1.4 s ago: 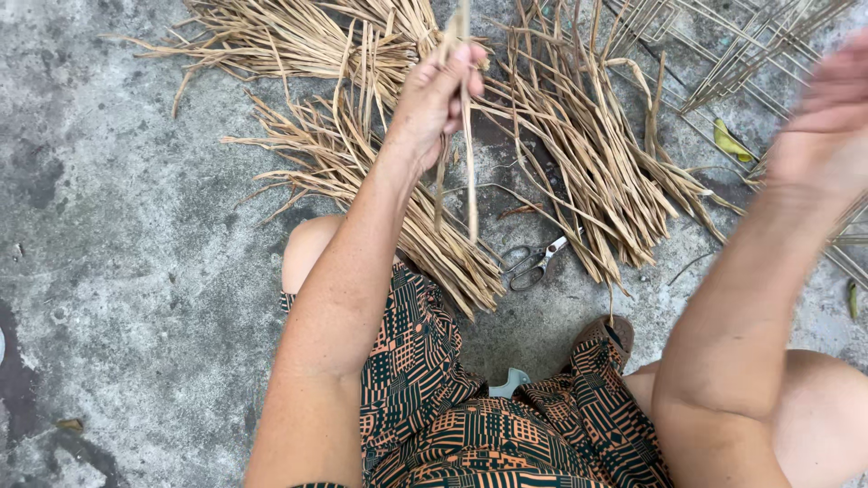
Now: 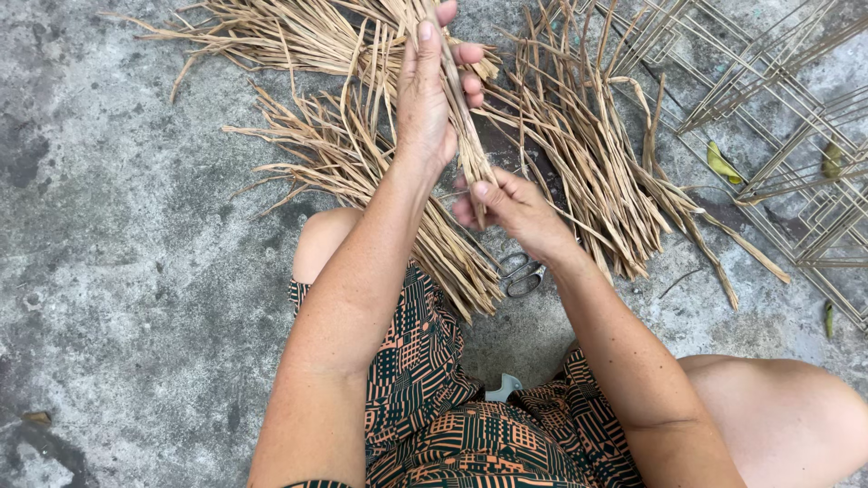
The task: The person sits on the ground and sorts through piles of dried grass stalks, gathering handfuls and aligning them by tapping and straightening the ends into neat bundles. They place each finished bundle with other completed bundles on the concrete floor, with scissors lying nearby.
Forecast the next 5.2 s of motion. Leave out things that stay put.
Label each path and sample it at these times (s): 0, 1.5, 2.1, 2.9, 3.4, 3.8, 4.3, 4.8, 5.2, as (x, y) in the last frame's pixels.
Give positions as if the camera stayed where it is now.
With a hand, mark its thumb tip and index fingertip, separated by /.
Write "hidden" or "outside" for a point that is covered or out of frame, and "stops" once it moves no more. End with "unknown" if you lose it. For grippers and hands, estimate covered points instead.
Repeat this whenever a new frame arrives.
thin bunch of dried grass stalks: (445, 75) (451, 65) (475, 110) (439, 63) (441, 50) (420, 51) (405, 65) (378, 81) (382, 71)
thick bunch of dried grass stalks: hidden hidden hidden (576, 161) (565, 162) (561, 172) (578, 129) (582, 138) (575, 142)
left hand: (428, 29)/(453, 9) (448, 19)/(468, 35) (492, 106)/(507, 109) (452, 53)/(469, 67) (460, 49)/(477, 62) (437, 54)/(456, 67) (423, 68)/(443, 77) (397, 75)/(421, 84) (409, 67)/(429, 70)
right hand: (482, 184)/(465, 189) (490, 179)/(483, 196) (495, 196)/(481, 212) (559, 216)/(609, 171) (571, 216)/(592, 195) (567, 210)/(582, 200) (566, 164)/(566, 158) (541, 166)/(554, 155) (539, 173)/(541, 166)

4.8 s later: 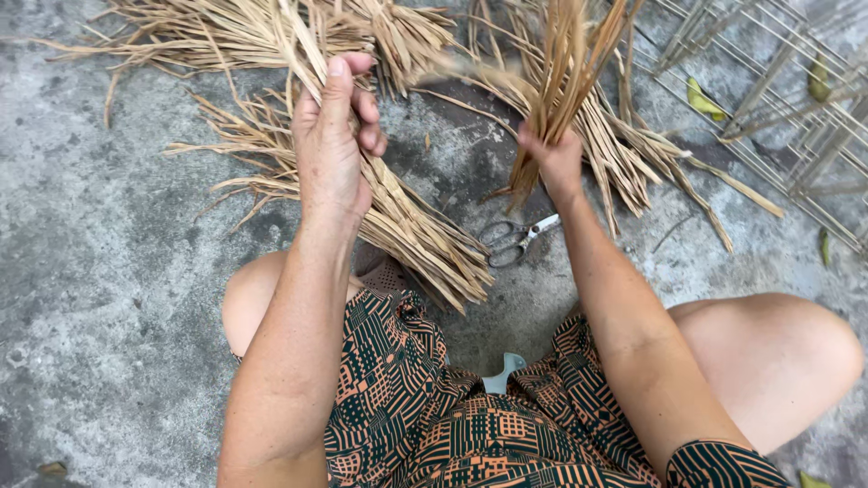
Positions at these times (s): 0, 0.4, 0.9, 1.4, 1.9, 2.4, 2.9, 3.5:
thin bunch of dried grass stalks: (315, 75) (317, 62) (471, 103) (476, 73) (536, 117) (398, 38) (430, 41) (445, 33)
thick bunch of dried grass stalks: (559, 95) (552, 99) (610, 51) (602, 74) (560, 87) (406, 31) (433, 31) (449, 20)
left hand: (335, 65)/(366, 69) (347, 52)/(372, 50) (489, 106)/(504, 106) (494, 84)/(505, 83) (571, 131)/(567, 102) (461, 24)/outside (491, 33)/(467, 7) (503, 25)/outside
right hand: (518, 133)/(530, 118) (517, 139)/(519, 131) (578, 56)/(577, 40) (569, 85)/(562, 81) (540, 80)/(546, 62) (603, 80)/(529, 89) (593, 65)/(534, 61) (584, 67)/(527, 64)

